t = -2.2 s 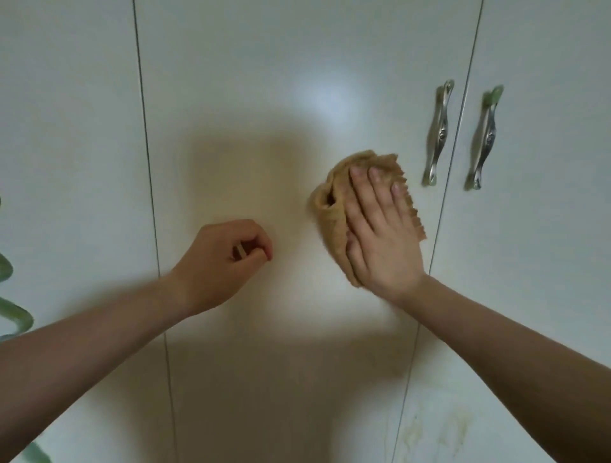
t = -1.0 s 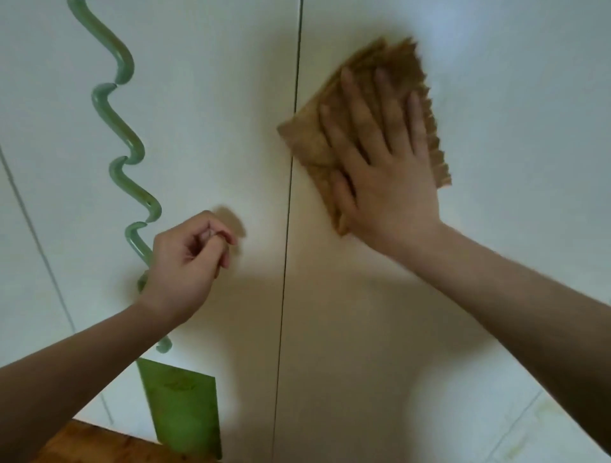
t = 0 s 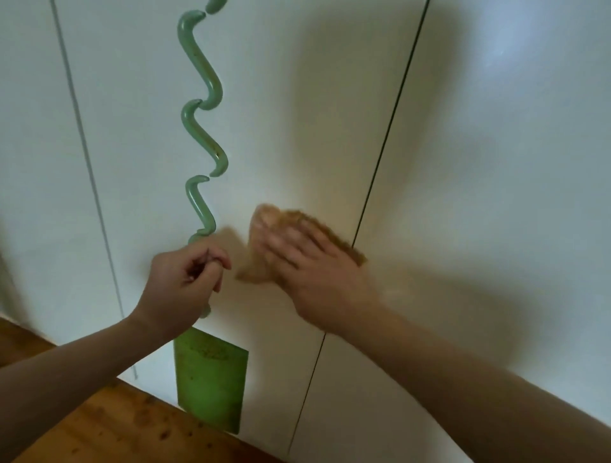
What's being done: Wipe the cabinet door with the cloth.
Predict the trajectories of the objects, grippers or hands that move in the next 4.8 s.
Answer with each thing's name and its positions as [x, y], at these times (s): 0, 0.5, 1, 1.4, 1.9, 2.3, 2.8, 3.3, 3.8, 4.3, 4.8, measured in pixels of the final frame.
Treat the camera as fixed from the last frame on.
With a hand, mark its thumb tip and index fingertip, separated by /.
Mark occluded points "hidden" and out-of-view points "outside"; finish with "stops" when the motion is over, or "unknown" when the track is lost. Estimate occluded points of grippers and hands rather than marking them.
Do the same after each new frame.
tan ribbed cloth: [291, 244] [334, 386] [313, 415] [394, 411] [434, 347] [577, 312] outside outside [407, 300] [529, 203] outside
left hand: [216, 260]/[227, 269] [247, 315]/[253, 322] [251, 365]/[255, 372] [339, 347]/[342, 355] [437, 312]/[440, 322] [447, 351]/[462, 343] [517, 314]/[522, 319] [587, 315]/outside [438, 281]/[448, 286] [382, 319]/[384, 324] outside
right hand: [296, 272]/[269, 241] [351, 410]/[339, 394] [333, 450]/[320, 426] [423, 429]/[386, 397] [441, 374]/[415, 338] [564, 334]/[552, 282] outside outside [410, 338]/[378, 292] [485, 236]/[502, 175] outside

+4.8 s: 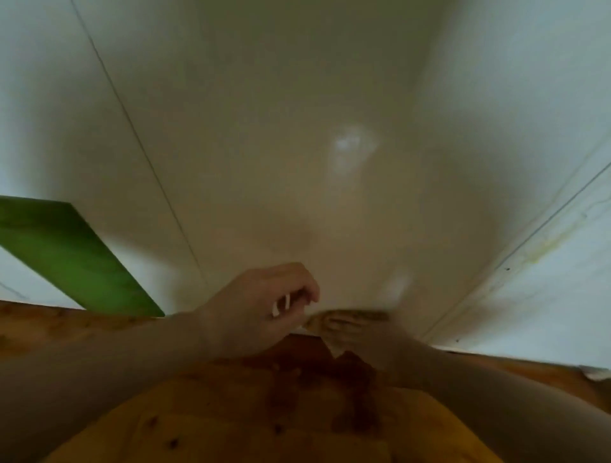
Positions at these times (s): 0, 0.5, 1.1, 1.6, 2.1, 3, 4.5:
tan ribbed cloth: [342, 328] [381, 228] [376, 318] hidden outside hidden [549, 273]
left hand: [304, 297]/[313, 301] [273, 299]/[279, 317] [288, 364]/[297, 376] [527, 31]/[581, 38] outside outside [522, 335]/[504, 344]
right hand: [350, 339]/[332, 322] [401, 248]/[346, 216] [392, 345]/[369, 325] unknown

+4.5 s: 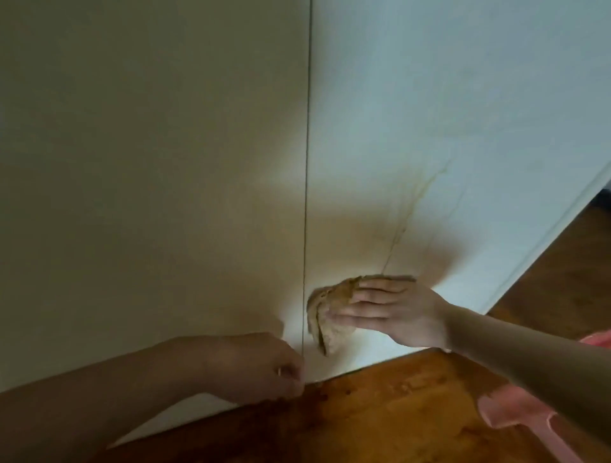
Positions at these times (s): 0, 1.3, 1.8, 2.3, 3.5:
tan ribbed cloth: [342, 309] [447, 100] [555, 45] [592, 151] [496, 196]
left hand: [305, 385]/[300, 396] [472, 162]/[446, 183] outside outside [401, 263]/[414, 279]
right hand: [368, 302]/[347, 273] [453, 143]/[434, 78] [525, 97]/[518, 38] [583, 164]/[607, 126] [487, 220]/[528, 161]

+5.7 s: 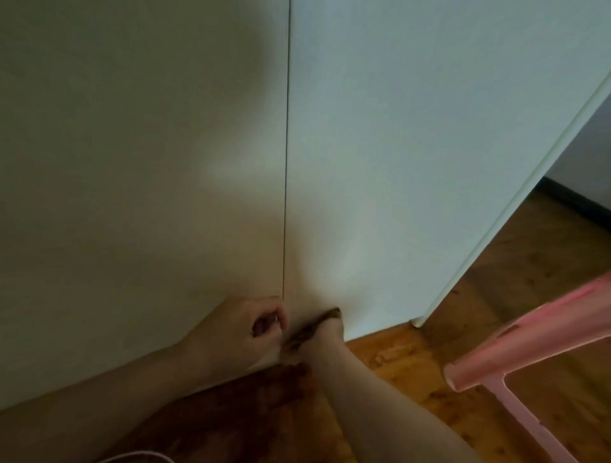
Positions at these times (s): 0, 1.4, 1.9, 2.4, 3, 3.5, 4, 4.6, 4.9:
tan ribbed cloth: [309, 334] outside hidden hidden hidden hidden hidden hidden hidden
left hand: [279, 328]/[284, 331] [212, 4]/outside unknown
right hand: [333, 305]/[311, 307] outside unknown

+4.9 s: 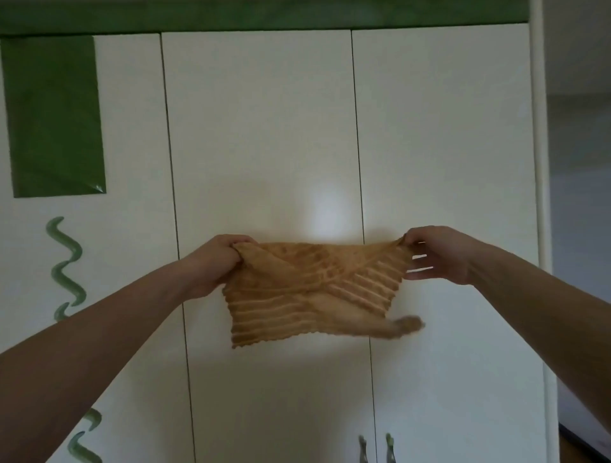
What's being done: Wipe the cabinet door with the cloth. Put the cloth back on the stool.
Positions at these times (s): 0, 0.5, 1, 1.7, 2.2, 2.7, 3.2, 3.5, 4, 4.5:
tan ribbed cloth: [315, 290] [327, 331] [315, 312] [314, 289] [323, 250] [364, 273] [592, 296] outside outside outside
left hand: [250, 259]/[266, 263] [271, 289]/[262, 303] [248, 266]/[249, 273] [251, 270]/[244, 267] [306, 180]/[318, 179] [358, 205]/[361, 210] [557, 246]/[551, 252] outside outside outside
right hand: [403, 243]/[399, 246] [383, 266]/[385, 283] [382, 273]/[383, 250] [391, 249]/[383, 252] [323, 177]/[312, 166] [361, 188]/[349, 199] outside outside outside outside

